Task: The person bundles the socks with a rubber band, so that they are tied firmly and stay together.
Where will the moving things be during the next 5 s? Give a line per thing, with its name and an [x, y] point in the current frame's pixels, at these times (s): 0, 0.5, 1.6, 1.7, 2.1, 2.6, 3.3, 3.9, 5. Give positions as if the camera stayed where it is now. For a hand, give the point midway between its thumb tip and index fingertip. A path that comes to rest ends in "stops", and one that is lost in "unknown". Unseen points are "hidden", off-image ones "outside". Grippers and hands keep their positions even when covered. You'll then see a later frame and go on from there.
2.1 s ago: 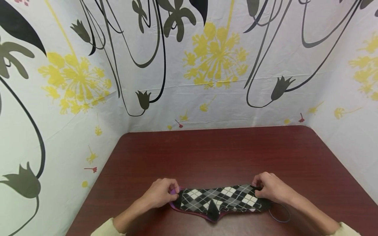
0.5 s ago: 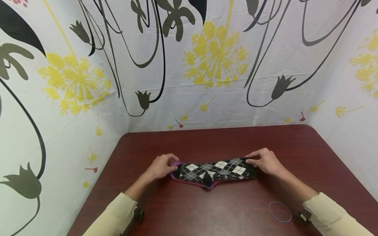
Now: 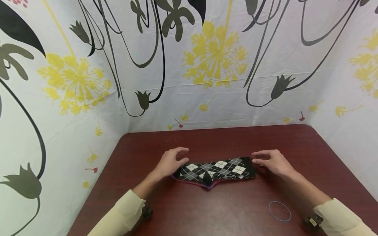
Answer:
thin light blue rubber band: [280, 211] [280, 211] [280, 211] [280, 211] [280, 211] [275, 204] [276, 204] [265, 179] [267, 174]
left hand: [194, 155] [218, 155] [245, 175] [245, 175] [244, 174] [242, 171] stops
right hand: [257, 158] [267, 166] [277, 204] [277, 204] [275, 203] [272, 194] [276, 197] [270, 171] [266, 167]

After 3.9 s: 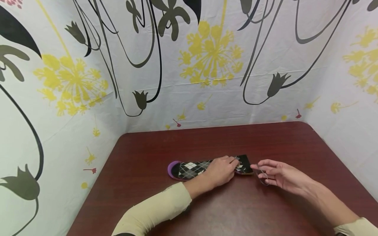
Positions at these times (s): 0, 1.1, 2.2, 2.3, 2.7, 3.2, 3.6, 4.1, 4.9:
thin light blue rubber band: [262, 176] [264, 171] [249, 168] [247, 167] [244, 161] [244, 159] [242, 158] [241, 158] [239, 159]
left hand: [241, 167] [241, 167] [240, 156] [241, 156] [244, 158] [244, 160] [243, 166] [242, 161] [238, 162]
right hand: [267, 168] [263, 164] [252, 159] [251, 158] [248, 154] [247, 151] [244, 152] [242, 154] [241, 155]

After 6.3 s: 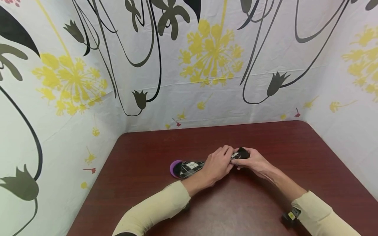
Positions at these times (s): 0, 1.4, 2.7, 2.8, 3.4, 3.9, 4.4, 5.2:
thin light blue rubber band: [235, 158] [233, 158] [232, 161] [232, 161] [231, 161] [230, 160] [231, 159] [231, 150]
left hand: [238, 156] [234, 151] stops
right hand: [237, 158] [240, 161] [239, 174] [239, 175] [235, 172] [233, 173] [235, 159] [242, 150]

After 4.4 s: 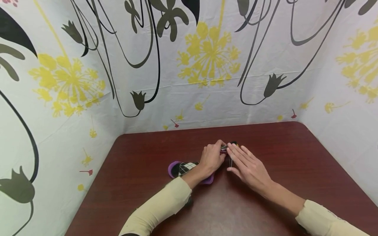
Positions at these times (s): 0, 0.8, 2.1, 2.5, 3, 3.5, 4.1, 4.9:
thin light blue rubber band: [230, 159] [229, 150] [230, 151] [231, 152] [234, 153] [237, 152] [233, 154] [233, 158]
left hand: [230, 149] [230, 149] [233, 149] [236, 147] [236, 148] [235, 147] [237, 148] [241, 156]
right hand: [233, 159] [240, 151] [243, 150] [244, 151] [244, 152] [248, 149] [245, 150] [245, 153]

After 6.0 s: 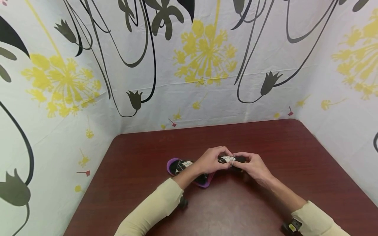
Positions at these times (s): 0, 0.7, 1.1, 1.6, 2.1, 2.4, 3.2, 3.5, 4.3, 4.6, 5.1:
right hand: [237, 159] [235, 159] [235, 160] [236, 160] [240, 156] [240, 161] [239, 165] [239, 162] [238, 162] [236, 166] [234, 167]

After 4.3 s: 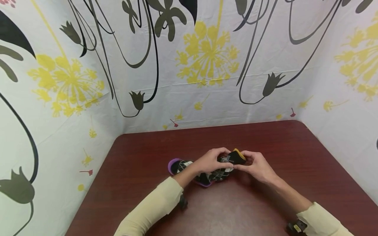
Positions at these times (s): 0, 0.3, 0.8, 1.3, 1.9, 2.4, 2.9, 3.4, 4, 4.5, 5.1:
thin light blue rubber band: [228, 159] [228, 162] [227, 164] [228, 165] [231, 163] [232, 163] [233, 162] [234, 163] [234, 163] [237, 163] [239, 162]
left hand: [238, 161] [238, 165] [236, 164] [239, 167] [237, 163] [237, 160] [238, 160] [238, 162] [229, 170] [217, 170] [198, 171]

